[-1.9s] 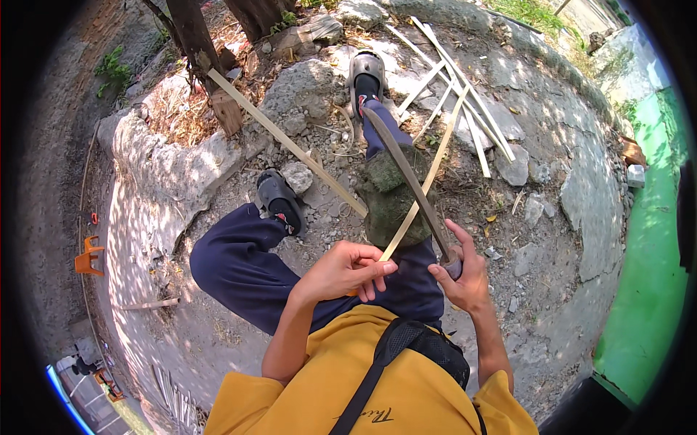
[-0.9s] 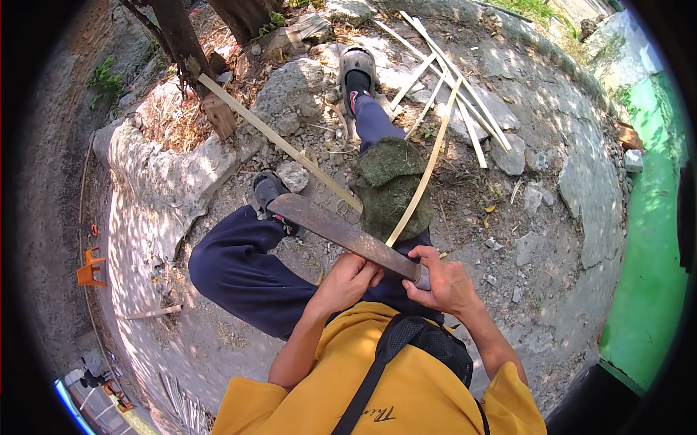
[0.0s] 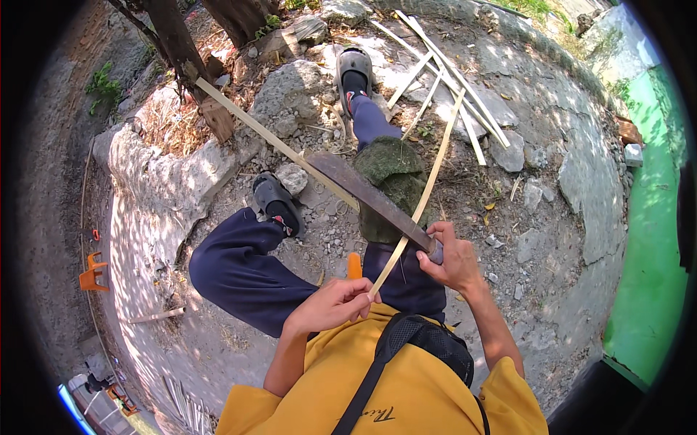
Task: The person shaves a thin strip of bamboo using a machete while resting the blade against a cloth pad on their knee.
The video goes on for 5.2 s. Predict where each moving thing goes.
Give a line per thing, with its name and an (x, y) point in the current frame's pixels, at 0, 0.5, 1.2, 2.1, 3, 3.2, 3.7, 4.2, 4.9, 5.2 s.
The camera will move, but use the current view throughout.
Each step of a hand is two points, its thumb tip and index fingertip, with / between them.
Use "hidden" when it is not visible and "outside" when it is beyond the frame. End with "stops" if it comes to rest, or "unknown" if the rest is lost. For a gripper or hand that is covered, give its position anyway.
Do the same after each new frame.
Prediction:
machete: (377, 202) (376, 202) (353, 181) (365, 209) (350, 207) (349, 206) (349, 205) (349, 203) (352, 201) (351, 198)
thin bamboo strip: (425, 197) (435, 179) (407, 134) (415, 154) (414, 152) (414, 155) (415, 157) (425, 142) (420, 156) (425, 152)
left hand: (372, 291)/(376, 300) (394, 267)/(416, 241) (406, 179)/(410, 137) (393, 223)/(401, 227) (386, 221)/(395, 223) (384, 223)/(393, 226) (380, 238)/(388, 243) (357, 280)/(365, 285) (371, 243)/(374, 247) (359, 265)/(362, 269)
right hand: (419, 253)/(433, 226) (419, 253)/(435, 225) (425, 249)/(455, 214) (425, 239)/(434, 210) (414, 233)/(421, 207) stops

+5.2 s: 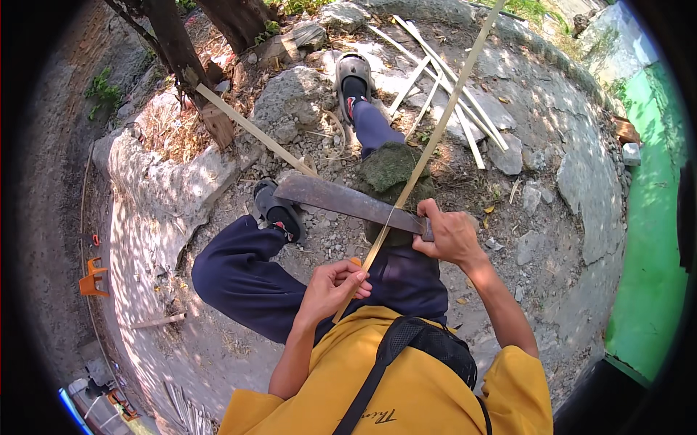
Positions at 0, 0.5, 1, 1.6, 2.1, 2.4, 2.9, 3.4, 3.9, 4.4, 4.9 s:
thin bamboo strip: (426, 158) (424, 168) (418, 175) (402, 196) (410, 191) (411, 188) (410, 189) (403, 192) (408, 196) (403, 199) (408, 193)
left hand: (362, 270)/(365, 274) (344, 284)/(344, 281) (364, 264)/(365, 266) (322, 306)/(322, 304) (376, 235)/(378, 237) (383, 229)/(386, 233) (368, 253)/(373, 256) (361, 259)/(365, 263) (380, 235)/(384, 240) (376, 240)/(381, 247) (379, 236)/(384, 241)

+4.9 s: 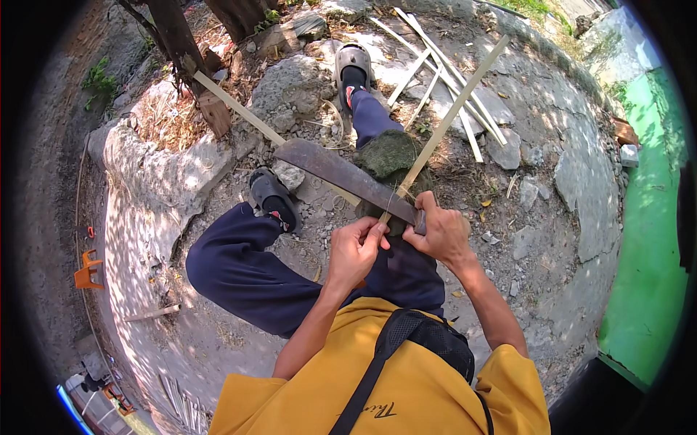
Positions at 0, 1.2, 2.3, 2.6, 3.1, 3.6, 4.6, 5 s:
machete: (353, 179) (358, 173) (371, 167) (371, 170) (363, 174) (364, 176) (369, 149) (364, 151)
thin bamboo strip: (407, 183) (397, 206) (367, 242) (378, 225) (378, 225) (392, 209) (381, 180) (385, 189)
left hand: (377, 225)/(383, 231) (367, 243)/(373, 249) (316, 300)/(316, 280) (269, 238)/(273, 232) (288, 183)/(289, 173) (377, 226)/(374, 239) (368, 204)/(372, 219) (366, 214)/(370, 229)
right hand: (408, 223)/(424, 202) (410, 222)/(424, 199) (417, 219)/(431, 198) (417, 218)/(430, 197) (414, 219)/(428, 200) (421, 226)/(436, 201) (421, 213)/(430, 195) (411, 217)/(420, 198)

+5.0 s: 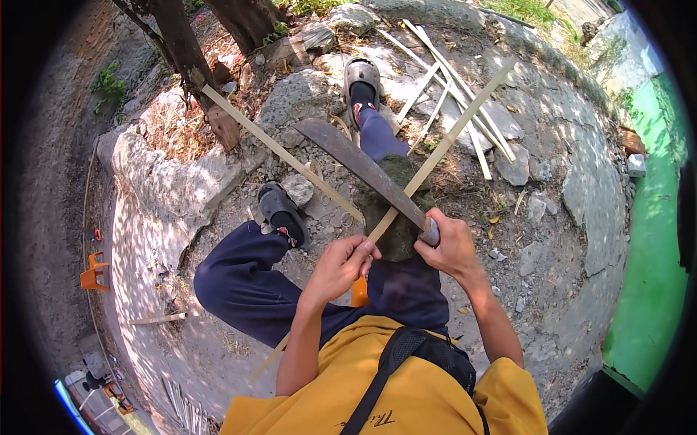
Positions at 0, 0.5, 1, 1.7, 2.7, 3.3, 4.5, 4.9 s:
machete: (370, 174) (350, 195) (352, 191) (360, 178) (356, 184) (359, 184) (362, 175) (351, 191)
thin bamboo strip: (390, 216) (398, 198) (394, 199) (383, 223) (374, 232) (387, 225) (286, 309) (345, 252)
left hand: (372, 238)/(375, 252) (388, 218)/(393, 230) (383, 226)/(386, 243) (360, 261)/(362, 277) (367, 241)/(366, 256) (375, 244)/(374, 261) (255, 341)/(256, 353) (334, 264)/(334, 280)

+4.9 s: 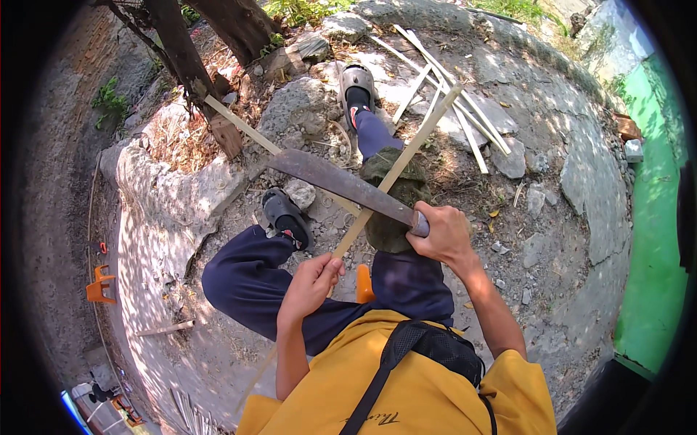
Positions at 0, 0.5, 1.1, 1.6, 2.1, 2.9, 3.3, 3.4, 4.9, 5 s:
machete: (351, 187) (361, 179) (350, 193) (352, 192) (352, 187) (348, 202) (354, 181) (361, 176) (363, 174) (353, 189)
thin bamboo strip: (346, 241) (373, 221) (396, 200) (395, 199) (396, 198) (393, 204) (386, 228) (385, 236) (389, 226) (390, 219)
left hand: (338, 257)/(338, 273) (365, 238)/(364, 248) (389, 218)/(392, 238) (383, 234)/(382, 251) (386, 227)/(385, 244) (385, 226)/(381, 246) (382, 239)/(378, 258) (381, 245)/(377, 263) (378, 253)/(375, 271) (379, 250)/(376, 269)

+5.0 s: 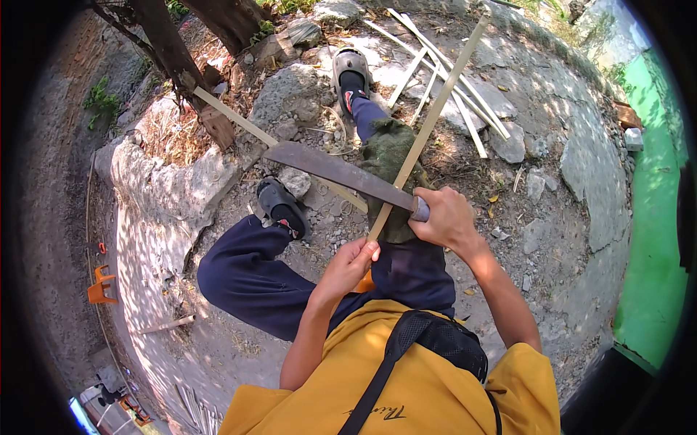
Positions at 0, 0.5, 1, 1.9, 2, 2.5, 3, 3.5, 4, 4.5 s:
machete: (348, 176) (359, 157) (355, 165) (360, 157) (360, 156) (359, 159) (361, 162) (376, 142) (447, 132) (459, 127)
thin bamboo strip: (388, 207) (360, 250) (358, 238) (332, 291) (314, 314) (316, 298) (334, 279) (310, 303) (300, 268) (305, 269)
left hand: (376, 239)/(374, 258) (336, 292)/(334, 309) (348, 235)/(348, 234) (325, 306)/(323, 326) (313, 319)/(312, 336) (319, 300)/(316, 299) (381, 219)/(378, 237) (342, 257)/(342, 278) (329, 222)/(330, 245) (333, 215)/(333, 235)
right hand: (417, 211)/(418, 198) (418, 207)/(420, 195) (417, 209)/(419, 195) (419, 207)/(419, 196) (419, 206)/(420, 195) (418, 207)/(419, 189) (418, 209)/(419, 198) (421, 205)/(426, 196) (442, 202)/(445, 201) (434, 183)/(439, 171)

